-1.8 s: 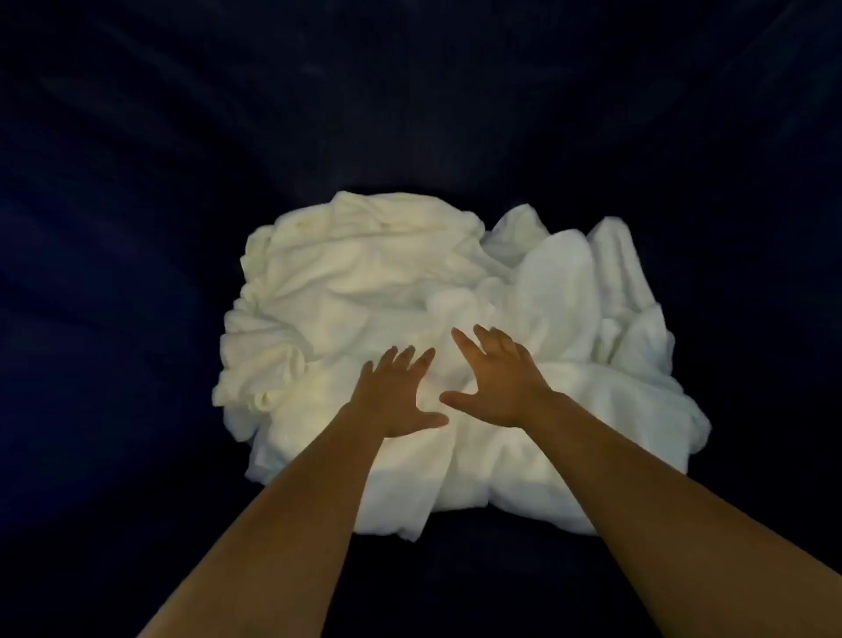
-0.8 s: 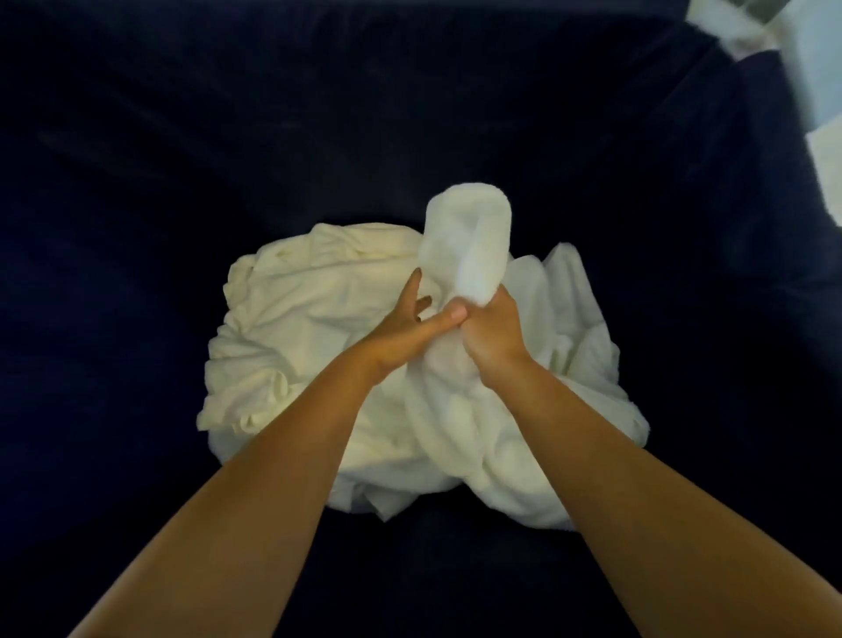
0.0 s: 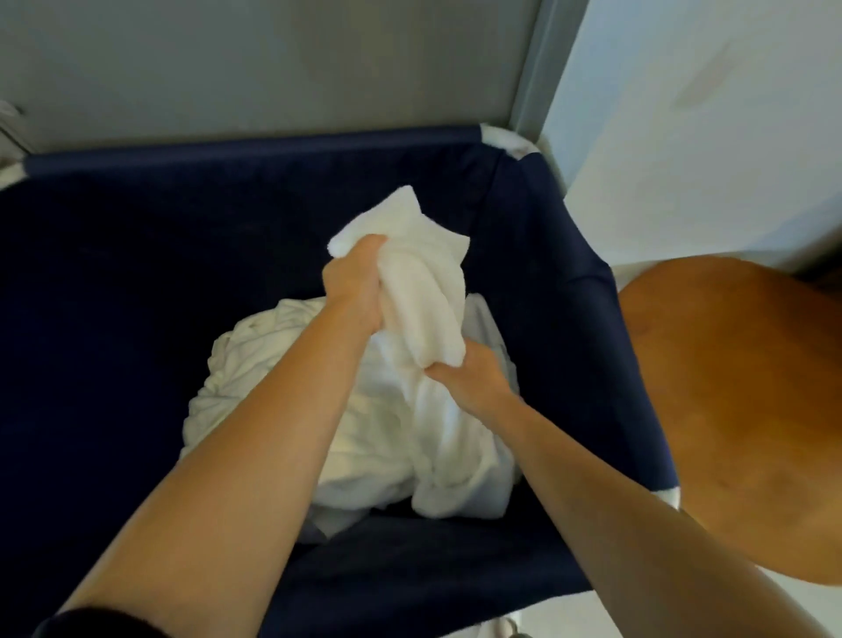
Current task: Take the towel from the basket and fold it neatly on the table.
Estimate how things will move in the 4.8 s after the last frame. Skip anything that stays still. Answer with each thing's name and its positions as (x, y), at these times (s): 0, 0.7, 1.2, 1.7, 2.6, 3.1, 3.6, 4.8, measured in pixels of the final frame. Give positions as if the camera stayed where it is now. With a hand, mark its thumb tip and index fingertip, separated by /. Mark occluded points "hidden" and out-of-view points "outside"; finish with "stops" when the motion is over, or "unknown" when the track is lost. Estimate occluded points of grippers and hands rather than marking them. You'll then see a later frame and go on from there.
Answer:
white towel: (428, 349) outside hidden outside outside outside outside outside
left hand: (386, 232)/(376, 248) (759, 201)/(692, 148) unknown

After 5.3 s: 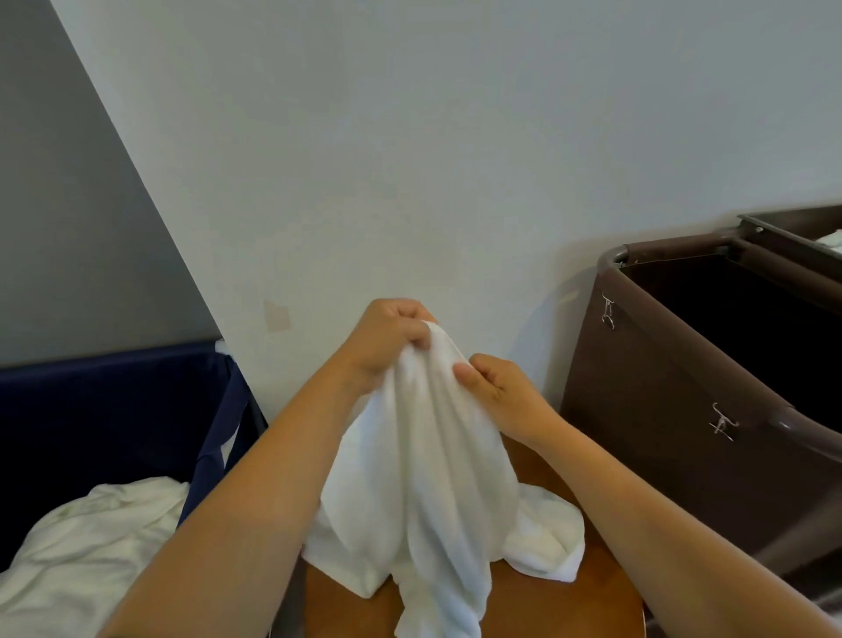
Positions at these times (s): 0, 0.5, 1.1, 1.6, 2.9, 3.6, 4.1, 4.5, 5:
white towel: (434, 480) (436, 467) (439, 510) (434, 488) (445, 514) (445, 526) (454, 513) (460, 507) (452, 523)
left hand: (425, 344)/(433, 339) (337, 342)/(339, 329) (434, 386)/(440, 392) (370, 375)/(378, 405) (442, 308)/(433, 365) (465, 306)/(443, 357) (413, 320)/(388, 367) (440, 344)/(410, 389) (462, 338)/(437, 367)
right hand: (449, 365)/(466, 394) (501, 390)/(529, 405) (430, 397)/(420, 369) (483, 337)/(502, 357) (424, 362)/(444, 386) (435, 367)/(427, 374) (467, 361)/(437, 307) (468, 298)/(485, 320) (456, 340)/(452, 355)

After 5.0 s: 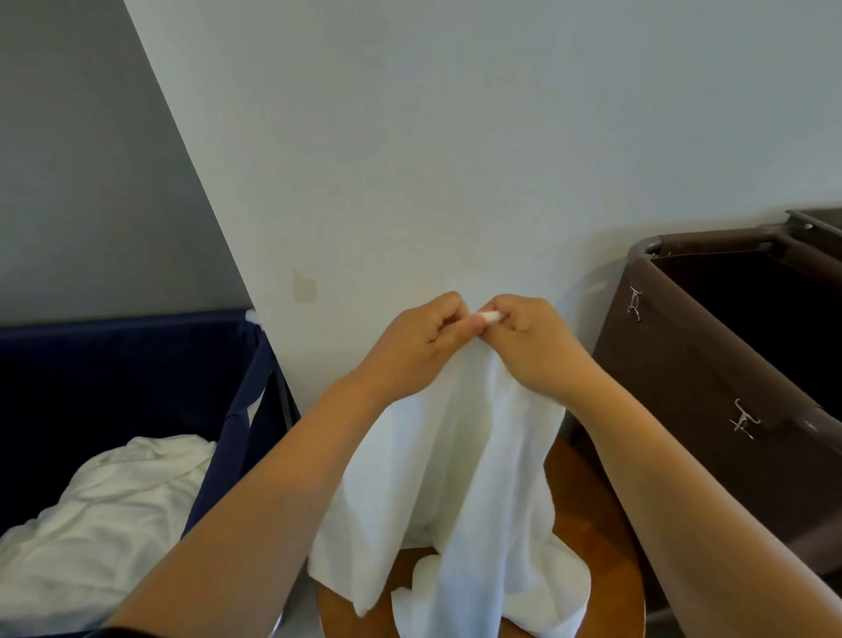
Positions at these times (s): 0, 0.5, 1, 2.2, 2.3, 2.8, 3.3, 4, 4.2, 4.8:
white towel: (460, 487) (464, 512) (476, 488) (462, 527) (460, 528) (461, 536) (460, 547) (453, 531) (455, 525) (450, 520)
left hand: (482, 313)/(455, 339) (482, 338)/(466, 353) (442, 356)/(423, 363) (445, 387)/(445, 373) (448, 405)/(449, 375) (437, 408)/(445, 382) (412, 426)/(430, 411) (436, 402)/(424, 397) (434, 393)/(415, 388) (441, 403)/(448, 371)
right hand: (476, 315)/(471, 330) (462, 355)/(458, 364) (541, 324)/(531, 323) (455, 383)/(466, 400) (456, 379)/(465, 396) (445, 390)/(456, 404) (435, 426)/(440, 446) (442, 410)/(446, 435) (448, 408)/(450, 435) (463, 401)/(464, 421)

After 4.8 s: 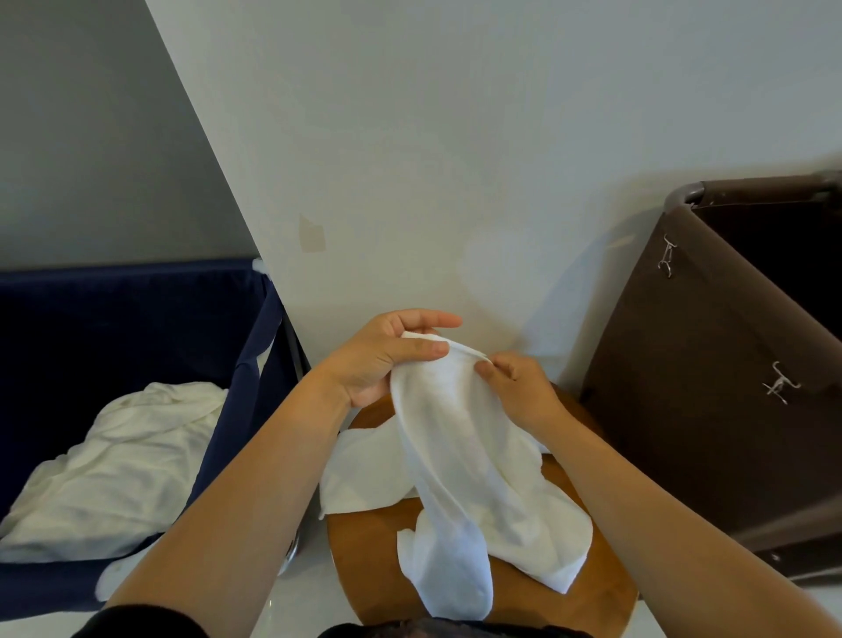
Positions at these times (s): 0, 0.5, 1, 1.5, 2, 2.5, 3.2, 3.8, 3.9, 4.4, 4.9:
white towel: (460, 474) (454, 466) (452, 453) (433, 449) (449, 352) (486, 293) (479, 385) (451, 409) (449, 411) (454, 403) (464, 439)
left hand: (457, 357)/(465, 323) (442, 339)/(445, 322) (374, 306)/(369, 317) (384, 277)/(382, 291) (357, 200)/(324, 190) (322, 88)/(330, 82) (501, 249)/(491, 251) (443, 249)/(407, 243) (439, 252)/(404, 245) (405, 267)/(354, 256) (458, 305)/(478, 270)
right hand: (477, 357)/(477, 377) (487, 342)/(503, 368) (470, 335)/(495, 360) (455, 359)/(462, 383) (513, 172)/(546, 199) (492, 89)/(538, 108) (482, 201)/(501, 241) (491, 308)/(511, 329) (493, 309)/(503, 329) (541, 258)/(564, 277) (445, 275)/(446, 286)

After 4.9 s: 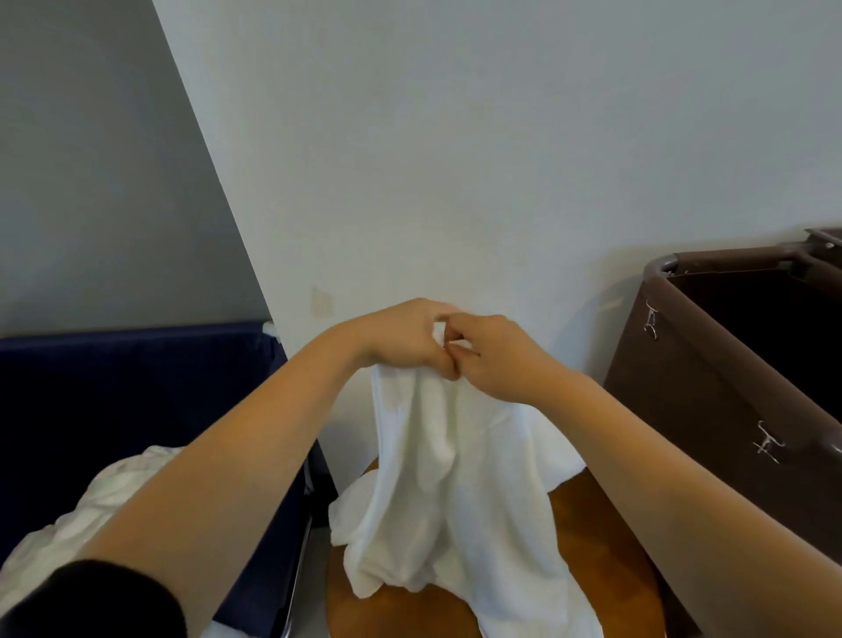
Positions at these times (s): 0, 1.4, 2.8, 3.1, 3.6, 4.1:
white towel: (467, 500) (450, 481) (461, 503) (459, 510) (461, 524) (437, 524)
left hand: (458, 370)/(475, 337) (435, 321)/(415, 328) (437, 324)/(412, 339) (435, 341)/(404, 346) (425, 407)/(414, 386) (448, 523)/(469, 527)
right hand: (446, 342)/(448, 352) (478, 377)/(491, 398) (488, 381)/(487, 356) (488, 384)/(506, 398) (484, 390)/(478, 387) (441, 526)/(459, 529)

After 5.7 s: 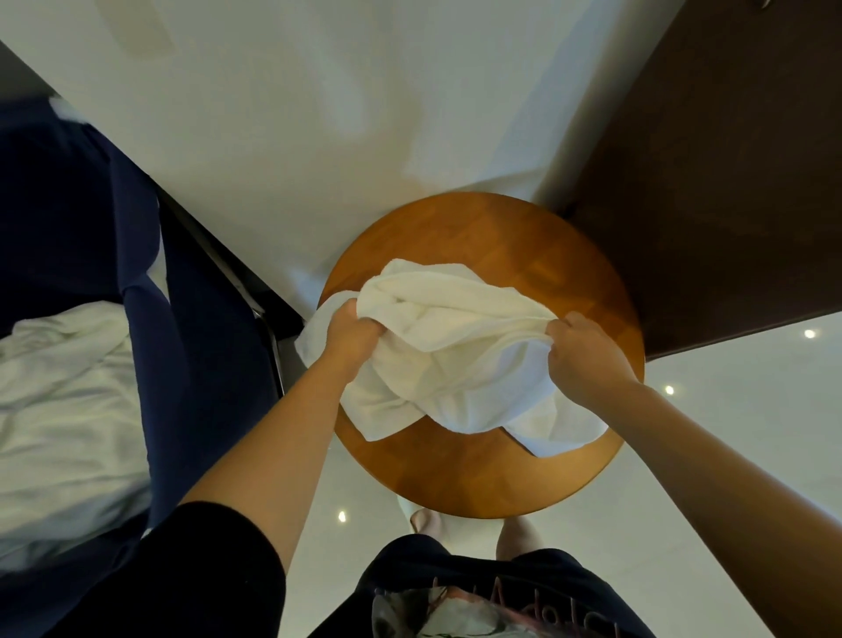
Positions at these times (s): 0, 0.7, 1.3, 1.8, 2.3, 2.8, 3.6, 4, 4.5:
white towel: (454, 355) (466, 352) (481, 284) outside outside outside outside outside outside
left hand: (386, 301)/(379, 297) (328, 274)/(323, 282) (158, 33)/(158, 22) unknown
right hand: (561, 339)/(555, 334) (597, 296)/(586, 258) (692, 10)/(667, 16) unknown

